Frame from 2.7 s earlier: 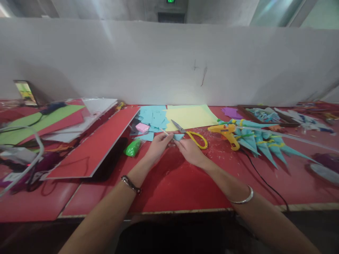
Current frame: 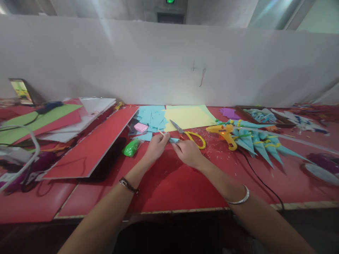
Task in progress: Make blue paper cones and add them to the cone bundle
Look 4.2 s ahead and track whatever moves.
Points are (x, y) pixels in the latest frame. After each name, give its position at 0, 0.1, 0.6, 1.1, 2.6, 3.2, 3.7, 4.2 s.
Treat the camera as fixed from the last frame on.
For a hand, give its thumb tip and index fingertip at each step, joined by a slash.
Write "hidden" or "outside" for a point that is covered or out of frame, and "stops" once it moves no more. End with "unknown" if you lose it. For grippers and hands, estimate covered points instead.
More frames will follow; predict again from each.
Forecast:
thin wooden stick: (178, 146) (178, 146) (180, 150) (178, 147) (178, 145) (182, 150) (178, 147) (181, 153)
left hand: (171, 134)/(164, 145) (170, 134)/(164, 144) (170, 133)/(168, 146) (168, 133)/(164, 146) (169, 134)/(162, 144) (173, 134)/(171, 144) (171, 133)/(163, 146) (171, 132)/(168, 145)

